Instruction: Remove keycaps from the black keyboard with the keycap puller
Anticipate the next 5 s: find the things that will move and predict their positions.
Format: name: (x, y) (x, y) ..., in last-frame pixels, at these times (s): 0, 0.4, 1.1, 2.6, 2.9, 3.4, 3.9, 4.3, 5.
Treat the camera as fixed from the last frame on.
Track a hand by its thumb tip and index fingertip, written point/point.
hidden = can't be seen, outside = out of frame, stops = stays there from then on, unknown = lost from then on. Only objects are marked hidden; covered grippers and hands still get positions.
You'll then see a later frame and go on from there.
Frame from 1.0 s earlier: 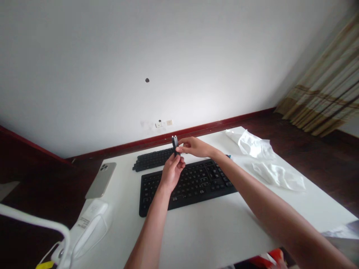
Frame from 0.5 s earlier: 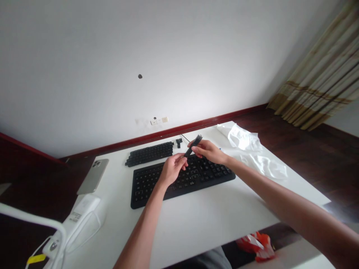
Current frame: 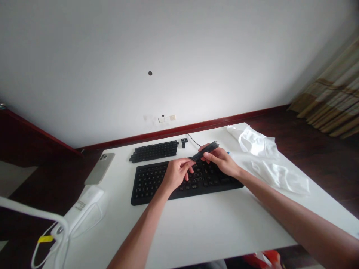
black keycap puller: (204, 152) (207, 150) (220, 144) (220, 148) (217, 147) (216, 152) (223, 152) (223, 144) (225, 140)
left hand: (194, 161)/(196, 166) (194, 161)/(194, 158) (221, 194)/(210, 165) (220, 191)/(211, 167) (220, 191)/(213, 168) (220, 191)/(213, 168) (220, 191)/(213, 168) (221, 189)/(215, 167) (211, 168)/(214, 168)
right hand: (203, 153)/(200, 152) (206, 151)/(203, 150) (217, 143)/(218, 146) (215, 149)/(215, 150) (214, 157)/(211, 156) (214, 163)/(210, 164) (218, 164)/(214, 164) (215, 154)/(213, 153) (216, 147)/(212, 147)

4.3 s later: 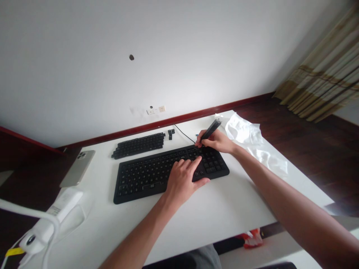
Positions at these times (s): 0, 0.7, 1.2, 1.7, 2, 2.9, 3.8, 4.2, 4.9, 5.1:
black keycap puller: (208, 133) (211, 129) (213, 127) (211, 128) (211, 128) (212, 128) (210, 133) (208, 137) (205, 138) (205, 139)
black keycap: hidden hidden (180, 142) (175, 138) (172, 136) stops
left hand: (206, 179)/(200, 157) (197, 159)/(200, 159) (179, 144)/(180, 142) (175, 138)/(176, 139) (173, 137)/(174, 137) (174, 137)/(170, 132) (204, 173)/(198, 158) (207, 178)/(199, 160) stops
right hand: (201, 144)/(198, 143) (202, 136)/(198, 137) (203, 135)/(199, 135) (201, 136)/(197, 136) (200, 136)/(197, 136) (201, 136)/(197, 136) (201, 145)/(199, 144) (201, 150)/(199, 150) (198, 152)/(197, 153) (198, 152)/(196, 153)

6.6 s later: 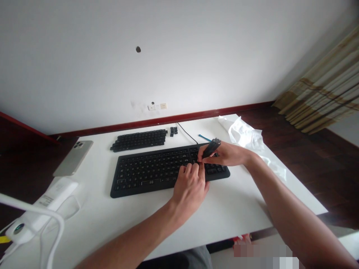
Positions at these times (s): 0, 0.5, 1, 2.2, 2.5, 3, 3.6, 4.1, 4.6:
black keycap puller: (210, 149) (218, 146) (215, 135) (221, 126) stops
black keycap: hidden hidden hidden (179, 141) (175, 137) (175, 136) stops
left hand: (208, 182)/(204, 165) (207, 181)/(203, 161) (204, 173)/(203, 157) (180, 144)/(179, 141) (177, 139)/(177, 137) (176, 138)/(176, 136) (174, 137)/(172, 131) (174, 137)/(169, 133) (174, 138)/(170, 135)
right hand: (202, 161)/(200, 162) (209, 160)/(207, 159) (205, 145)/(203, 145) (210, 131)/(207, 131) (209, 132)/(207, 133) (208, 133)/(206, 134) stops

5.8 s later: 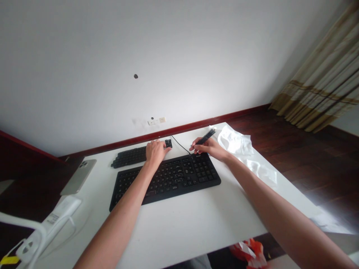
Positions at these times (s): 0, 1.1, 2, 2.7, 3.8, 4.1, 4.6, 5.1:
left hand: (170, 148)/(165, 148) (174, 147)/(165, 145) (173, 150)/(165, 148) (173, 146)/(165, 148) (150, 142)/(157, 140) (154, 146)/(160, 144) (171, 159)/(174, 159) (189, 183)/(188, 176)

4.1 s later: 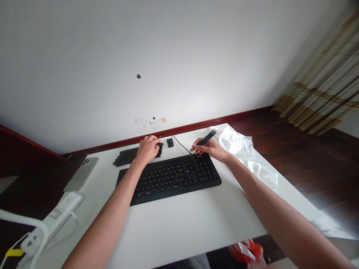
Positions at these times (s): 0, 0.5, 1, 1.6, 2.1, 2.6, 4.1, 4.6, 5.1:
black keycap puller: (205, 139) (205, 140) (203, 141) (202, 140) (205, 157) (200, 162) (203, 168) (207, 139) (214, 142)
left hand: (155, 145)/(162, 144) (172, 159)/(175, 158) (189, 183)/(189, 176) (194, 193)/(191, 176) (196, 193)/(191, 178) (194, 191)/(190, 180) (188, 192)/(193, 177) (191, 193)/(190, 170) (180, 200)/(178, 160)
right hand: (194, 148)/(194, 147) (194, 147)/(194, 147) (192, 148)/(192, 149) (191, 148)/(192, 148) (192, 165)/(193, 164) (188, 172)/(190, 171) (192, 178)/(191, 178) (193, 143)/(195, 142) (199, 143)/(200, 143)

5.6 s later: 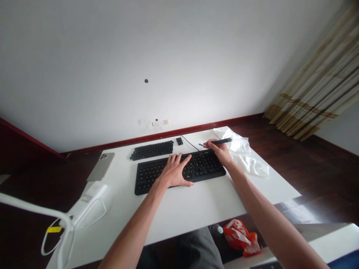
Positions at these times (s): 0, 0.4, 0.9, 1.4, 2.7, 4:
black keycap puller: (220, 142) (222, 148) (225, 149) (226, 149) (226, 148) (210, 165)
black keycap: hidden hidden hidden (197, 169) (183, 148) (182, 148)
left hand: (192, 186)/(191, 155) (191, 195)/(190, 161) (199, 181)/(199, 168) (196, 171)/(197, 169) (183, 150)/(182, 147) (200, 191)/(199, 183)
right hand: (208, 142)/(208, 143) (210, 148)/(210, 149) (213, 149)/(213, 150) (215, 148)/(215, 149) (215, 147)/(215, 149) (199, 174)/(199, 173)

